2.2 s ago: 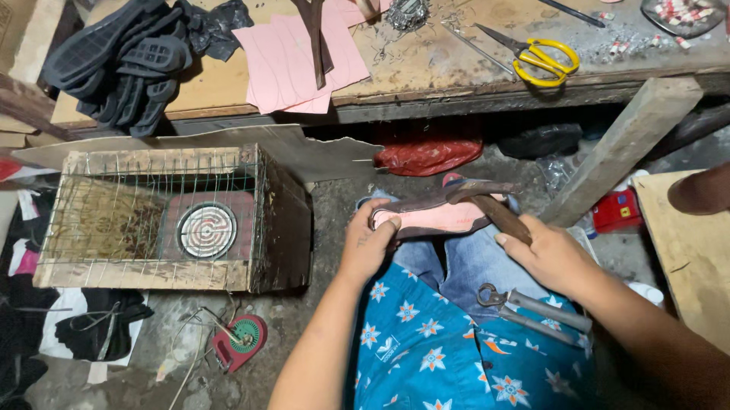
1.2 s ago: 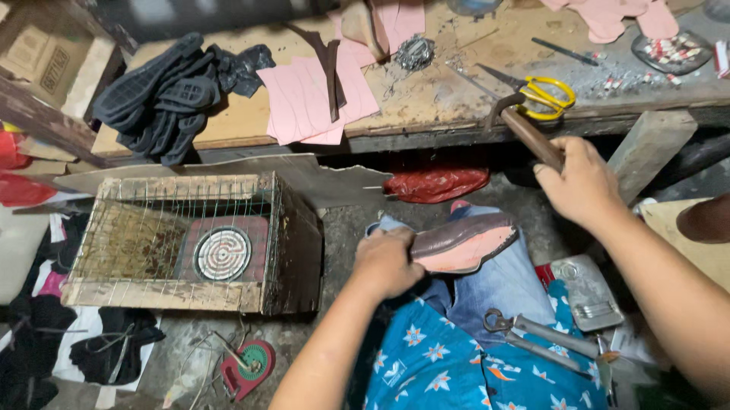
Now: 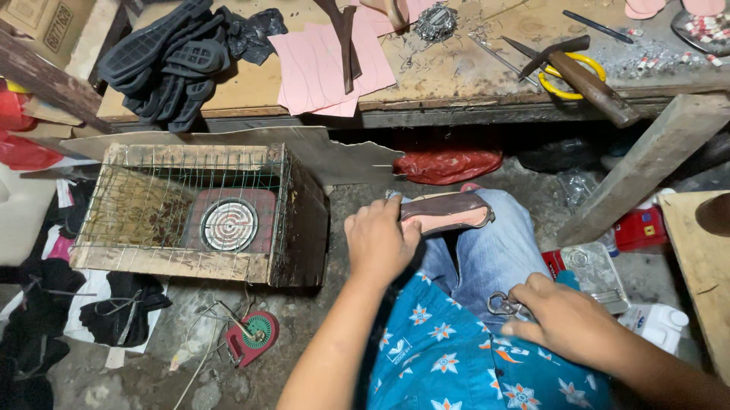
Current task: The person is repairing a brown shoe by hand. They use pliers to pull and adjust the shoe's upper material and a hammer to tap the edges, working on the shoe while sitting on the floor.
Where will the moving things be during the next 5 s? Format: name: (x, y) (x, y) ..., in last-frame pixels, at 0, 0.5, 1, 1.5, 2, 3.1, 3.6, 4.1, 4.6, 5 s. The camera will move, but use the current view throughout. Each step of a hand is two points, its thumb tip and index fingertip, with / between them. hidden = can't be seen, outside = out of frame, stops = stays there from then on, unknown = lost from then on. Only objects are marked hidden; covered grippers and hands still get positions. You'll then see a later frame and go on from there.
gray-handled pliers: (519, 310) (498, 276) (444, 249) (440, 248) (433, 244) (444, 250) (445, 249) (436, 247) (432, 242) (439, 243)
left hand: (413, 224)/(395, 198) (418, 218)/(407, 203) (412, 251)/(406, 212) (419, 251)/(418, 213) (422, 234)/(417, 212) (429, 243)/(427, 212) (423, 264)/(431, 222) (419, 256)/(428, 218) (420, 235)/(426, 214) (424, 237)/(429, 211)
right hand: (510, 328)/(512, 298) (491, 290)/(487, 271) (447, 267)/(447, 246) (445, 261)/(450, 246) (457, 257)/(456, 241) (465, 267)/(461, 254) (449, 263)/(455, 248) (457, 262)/(456, 253) stops

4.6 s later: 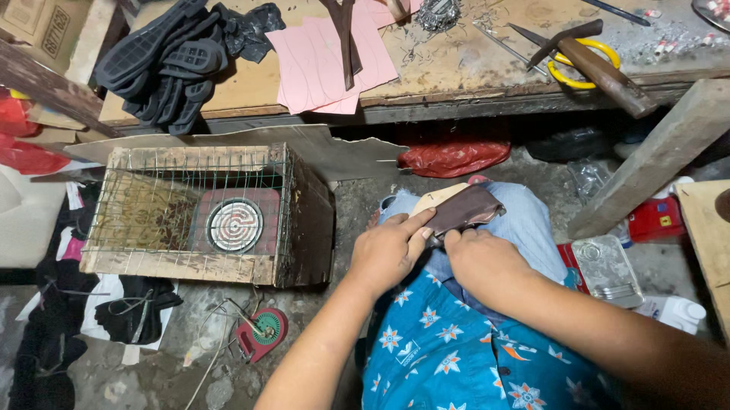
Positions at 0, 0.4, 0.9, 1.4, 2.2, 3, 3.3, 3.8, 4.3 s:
wooden-handled hammer: (600, 73) (600, 73) (600, 73) (600, 73) (600, 73) (594, 58) (551, 213) (507, 229) (478, 234)
gray-handled pliers: (438, 240) (446, 241) (456, 235) (460, 231) (529, 323) (544, 322) stops
left hand: (426, 234)/(432, 211) (430, 235)/(434, 209) (430, 239)/(445, 210) (440, 232)/(439, 202) (454, 220)/(429, 201) (421, 254)/(397, 227) (429, 239)/(425, 227) (438, 237)/(430, 224) (435, 241)/(423, 226)
right hand: (462, 254)/(464, 247) (464, 256)/(467, 251) (474, 249)/(476, 242) (478, 244)/(482, 236) (537, 352)/(515, 304) (586, 80)/(618, 67) (544, 239)/(541, 222) (501, 251)/(506, 247) (484, 258)/(512, 248)

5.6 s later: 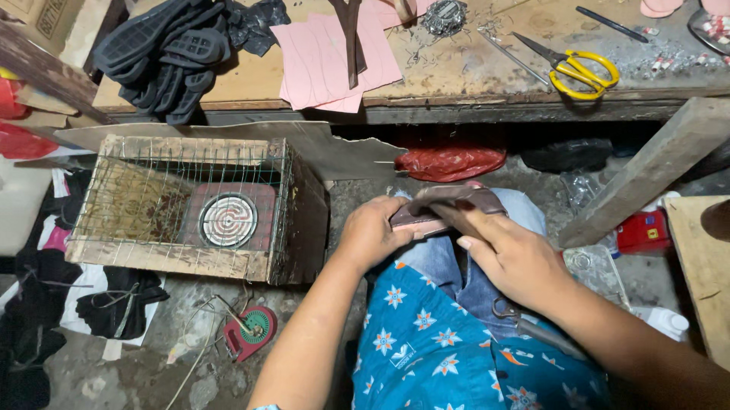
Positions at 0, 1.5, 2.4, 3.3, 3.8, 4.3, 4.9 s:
brown shoe on a last: (445, 214) (437, 238) (413, 228) (438, 259) (454, 267) (434, 251) (407, 275)
wooden-handled hammer: (459, 219) (578, 77) stops
left hand: (414, 234)/(409, 204) (410, 211)/(450, 209) (376, 198)/(425, 197) (417, 243)/(459, 237) (449, 287)/(454, 244) (457, 266)/(406, 232) (373, 191)/(392, 210)
right hand: (468, 245)/(468, 209) (454, 227)/(456, 213) (483, 271)/(479, 262) (487, 276)/(486, 228) (483, 227)/(475, 220) (474, 216)/(448, 205) (523, 331)/(539, 298)

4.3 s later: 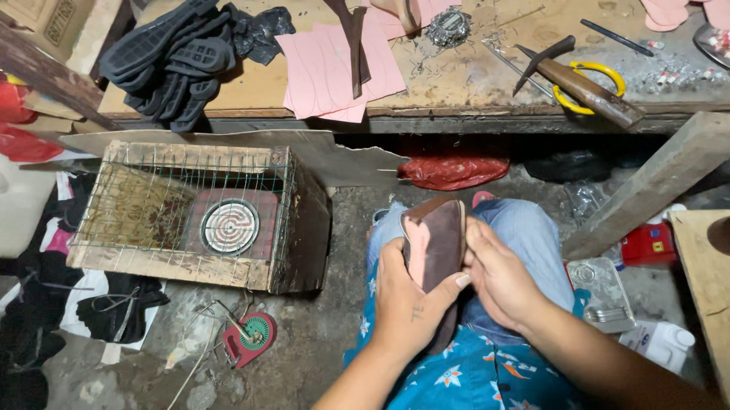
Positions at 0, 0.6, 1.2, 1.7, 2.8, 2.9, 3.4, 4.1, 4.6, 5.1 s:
brown shoe on a last: (436, 262) (409, 285) (395, 207) (398, 196) (406, 210) (410, 212) (396, 211) (390, 211) (371, 207) (163, 338)
gray-handled pliers: (537, 332) (541, 329) (461, 271) (424, 243) (447, 257) (452, 262) (446, 265) (461, 115) (435, 203) (499, 190)
left hand: (459, 278)/(408, 243) (376, 200)/(395, 220) (376, 140)/(393, 148) (389, 143)/(400, 155) (399, 151)/(403, 167) (404, 157)/(407, 169) (382, 153)/(394, 162) (348, 170)/(376, 161) (375, 220)/(363, 191) (194, 313)/(159, 358)
right hand: (477, 228)/(450, 216) (526, 344)/(542, 310) (457, 282)/(430, 255) (430, 219)/(393, 231) (436, 225)/(413, 241) (446, 224)/(418, 238) (436, 250)/(422, 258) (444, 106)/(440, 109) (433, 196)/(421, 190) (487, 194)/(497, 176)

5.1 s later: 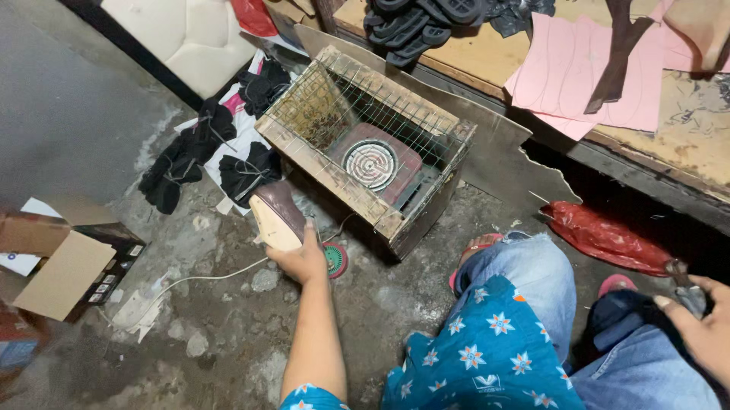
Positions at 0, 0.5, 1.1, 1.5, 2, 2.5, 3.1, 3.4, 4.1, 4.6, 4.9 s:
brown shoe on a last: (281, 222) (353, 188) (359, 176) (359, 176) (360, 177) (321, 246) (546, 233) (553, 249) (595, 293) (590, 279) (581, 272)
gray-handled pliers: (688, 294) (724, 308) outside outside outside (729, 322) (602, 251) (597, 276) (593, 356) (585, 327) (571, 317)
left hand: (311, 219)/(270, 235) (354, 209)/(329, 194) (346, 187)/(334, 193) (352, 188)/(335, 185) (351, 188)/(332, 190) (332, 239)/(320, 238) (529, 254)/(552, 199) (556, 209)/(582, 188) (610, 271)/(606, 255) (599, 256)/(590, 243) (578, 283)/(596, 223)
right hand: (651, 286)/(677, 274) (678, 294)/(715, 289) (688, 304)/outside (691, 306)/(728, 301) (693, 308)/(726, 302) (688, 318)/(710, 306) (550, 266)/(573, 239) (548, 282)/(581, 257) (565, 361)/(586, 342) (568, 331)/(586, 333) (553, 318)/(571, 321)

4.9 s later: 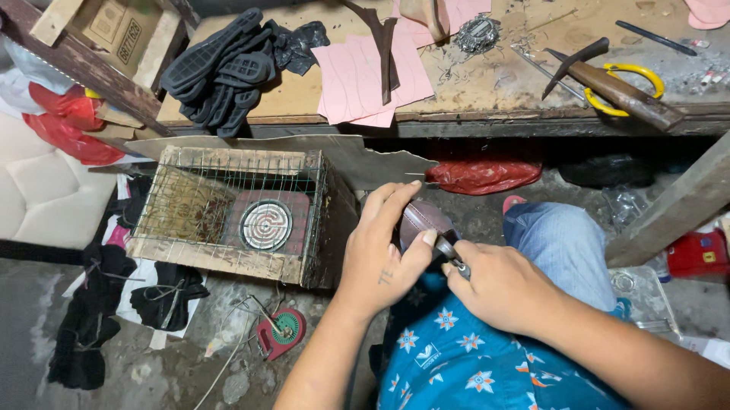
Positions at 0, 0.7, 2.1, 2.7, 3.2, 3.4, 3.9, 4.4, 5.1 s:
brown shoe on a last: (424, 228) (424, 230) (429, 239) (426, 240) (423, 241) (424, 242) (420, 246) (414, 245) (409, 240)
gray-handled pliers: (456, 261) (457, 277) (459, 255) (451, 255) (440, 261) (436, 266) (432, 269) (420, 284) (425, 280)
left hand: (427, 237)/(414, 187) (417, 231)/(417, 192) (432, 244)/(435, 214) (428, 245)/(431, 218) (418, 249)/(421, 227) (413, 257)/(418, 231) (405, 261)/(411, 237) (387, 250)/(394, 228) (383, 235)/(389, 217)
right hand: (444, 270)/(460, 263) (442, 287)/(427, 277) (458, 274)/(466, 253) (453, 271)/(468, 257) (433, 278)/(448, 262) (430, 280)/(451, 272) (423, 286)/(443, 272) (407, 297)/(421, 314) (420, 284)/(405, 287)

